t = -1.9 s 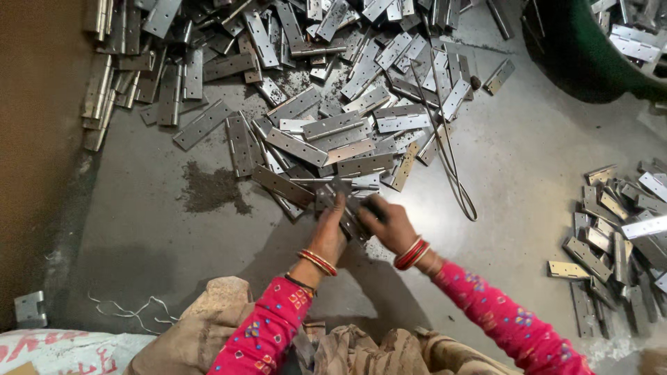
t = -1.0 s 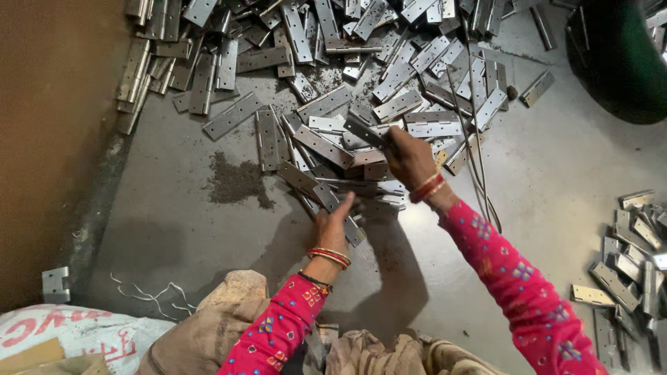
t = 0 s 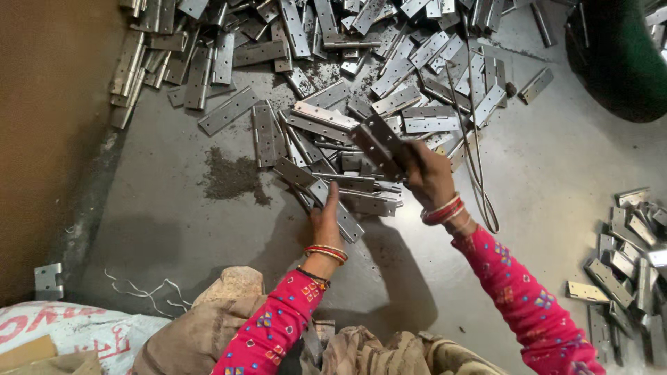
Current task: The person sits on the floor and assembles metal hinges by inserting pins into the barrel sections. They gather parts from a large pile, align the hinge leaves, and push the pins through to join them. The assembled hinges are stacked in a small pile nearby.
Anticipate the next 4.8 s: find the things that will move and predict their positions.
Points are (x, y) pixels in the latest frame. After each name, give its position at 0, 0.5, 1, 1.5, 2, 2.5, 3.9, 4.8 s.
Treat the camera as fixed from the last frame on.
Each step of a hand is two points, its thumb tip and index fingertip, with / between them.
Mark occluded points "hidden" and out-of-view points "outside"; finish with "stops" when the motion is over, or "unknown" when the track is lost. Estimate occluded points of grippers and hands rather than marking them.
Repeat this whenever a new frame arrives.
bunch of steel hinges: (338, 211) (336, 221) (351, 227) (345, 231) (386, 235) (417, 261) (447, 277) (427, 298)
left hand: (332, 186)/(335, 193) (340, 204)/(324, 219) (353, 219)/(339, 234) (354, 219)/(342, 228) (397, 245)/(392, 228) (409, 278)/(424, 237) (427, 280)/(444, 254) (441, 309)/(418, 258)
right hand: (406, 156)/(403, 147) (381, 178)/(375, 147) (373, 188)/(377, 172) (353, 207)/(370, 192) (408, 232)/(403, 216) (417, 279)/(425, 236) (438, 288)/(449, 266) (444, 275)/(426, 263)

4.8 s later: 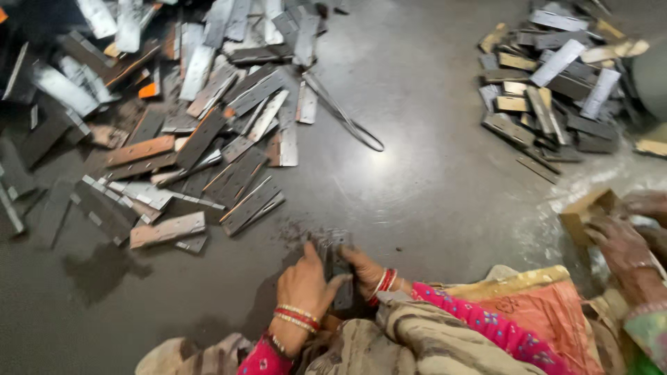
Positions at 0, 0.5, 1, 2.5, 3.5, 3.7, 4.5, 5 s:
bunch of steel hinges: (336, 273) (379, 244) (567, 119) hidden hidden hidden hidden hidden
bunch of steel hinges: hidden hidden hidden hidden hidden hidden (129, 251) (173, 282)
left hand: (347, 277)/(307, 244) (366, 283)/(364, 251) (332, 251)/(332, 228) (164, 247)/(159, 237) (164, 244)/(165, 235) (168, 252)/(160, 236) (118, 231)/(110, 233) (162, 260)/(160, 270)
right hand: (341, 242)/(326, 238) (415, 209)/(370, 209) (632, 110)/(590, 105) (253, 229)/(240, 207) (161, 186)/(144, 152) (149, 175)/(127, 156) (196, 148)/(171, 145) (145, 174)/(135, 143)

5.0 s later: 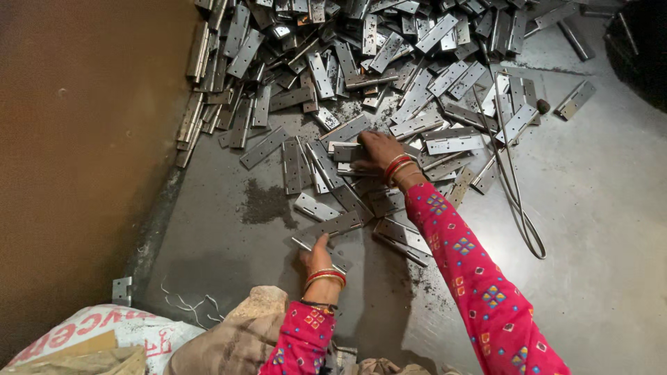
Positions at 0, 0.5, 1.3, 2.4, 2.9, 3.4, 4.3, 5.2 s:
bunch of steel hinges: (319, 253) (316, 234) (320, 220) (413, 255) (437, 254) (438, 258) outside hidden
left hand: (325, 233)/(313, 237) (327, 225)/(307, 226) (321, 225)/(313, 224) (392, 262)/(403, 223) (412, 261)/(424, 232) (418, 274)/(414, 244) (409, 259)/(412, 230) (409, 240)/(405, 227)
right hand: (354, 165)/(361, 140) (352, 188)/(369, 169) (315, 222)/(333, 204) (404, 264)/(418, 227) (419, 263)/(439, 234) (430, 262)/(422, 254) outside (482, 272)/(492, 256)

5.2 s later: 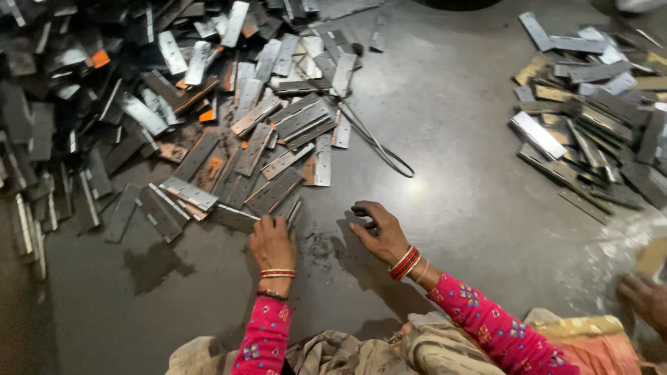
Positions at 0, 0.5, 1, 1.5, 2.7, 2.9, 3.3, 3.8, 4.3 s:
bunch of steel hinges: hidden hidden hidden hidden (262, 254) (265, 252) (263, 255) (263, 256) (286, 257)
folded steel hinge: hidden (290, 121) (299, 148) (335, 173) (333, 198) (331, 198) (321, 173) (327, 174) (282, 240)
left hand: (293, 231)/(281, 222) (282, 214)/(271, 192) (279, 220)/(265, 193) (278, 257)/(250, 230) (256, 235)/(253, 231) (262, 236)/(260, 228) (260, 236)/(260, 230) (263, 237)/(263, 230) (253, 241)/(275, 230)
right hand: (351, 225)/(355, 207) (308, 154)/(296, 102) (315, 159)/(302, 133) (339, 173)/(334, 162) (334, 221)/(349, 201) (340, 210)/(349, 204) (333, 182)/(331, 173) (346, 171)/(337, 167) (304, 247)/(300, 238)

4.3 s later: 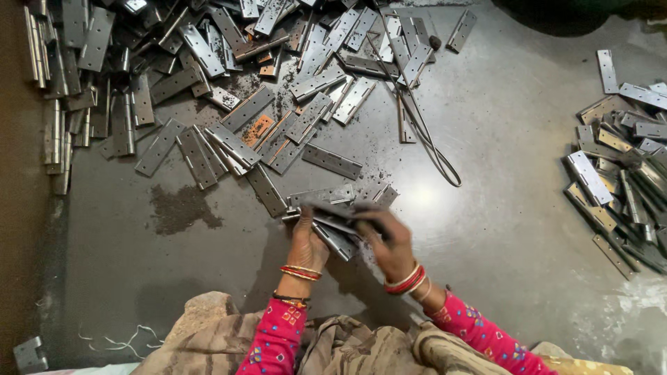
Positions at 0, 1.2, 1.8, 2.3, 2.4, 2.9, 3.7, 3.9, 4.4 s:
bunch of steel hinges: (331, 233) (325, 241) (280, 225) (255, 227) (255, 227) (263, 232) (262, 224) (264, 225) (281, 224)
folded steel hinge: (332, 161) (332, 161) (332, 161) (332, 161) (332, 161) (332, 161) (332, 161) (332, 161) (314, 169)
left hand: (305, 210)/(324, 204) (333, 222)/(334, 220) (285, 209)/(278, 207) (249, 206)/(244, 210) (249, 208)/(245, 210) (261, 208)/(251, 208) (234, 214)/(244, 207) (244, 210)/(251, 205) (261, 211)/(268, 198)
right hand: (360, 228)/(358, 218) (384, 200)/(391, 185) (327, 229)/(338, 189) (317, 249)/(316, 211) (314, 254)/(313, 219) (321, 205)/(324, 191) (310, 243)/(310, 223) (320, 203)/(326, 192) (311, 185)/(319, 170)

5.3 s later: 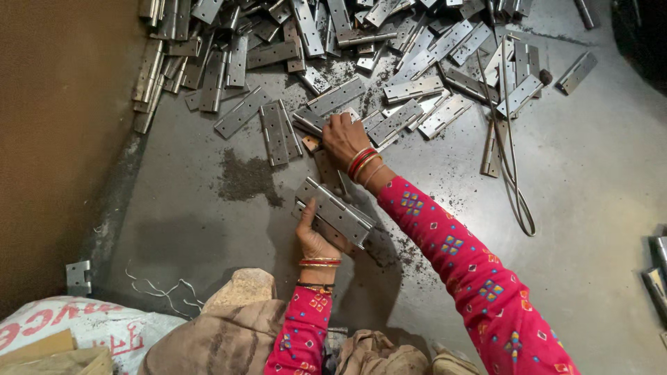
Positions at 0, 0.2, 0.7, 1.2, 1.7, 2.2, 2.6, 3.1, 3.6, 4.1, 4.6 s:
bunch of steel hinges: (335, 214) (338, 218) (341, 215) (327, 209) (325, 208) (322, 207) (318, 209) (309, 211) (304, 212) (359, 225) (422, 241)
folded steel hinge: (328, 173) (328, 173) (328, 173) (332, 170) (495, 191) (392, 185) (480, 265) (393, 269) (333, 197) (399, 221) hidden
folded steel hinge: (314, 124) (316, 128) (345, 139) hidden hidden hidden hidden hidden hidden hidden hidden
left hand: (309, 201)/(324, 189) (314, 203)/(324, 195) (306, 203)/(319, 189) (301, 202)/(316, 187) (299, 201)/(315, 181) (297, 202)/(310, 180) (293, 201)/(307, 179) (280, 207)/(294, 180) (273, 209)/(290, 183) (359, 214)/(360, 203) (433, 271)/(418, 208)
right hand: (332, 142)/(333, 132) (333, 136)/(336, 132) (356, 155)/(358, 157) (342, 188)/(350, 168) (491, 200)/(501, 202) (388, 203)/(400, 205) (471, 276)/(485, 284) (431, 292)/(418, 270) (363, 214)/(352, 201) (414, 234)/(409, 225) (420, 264)/(432, 215)

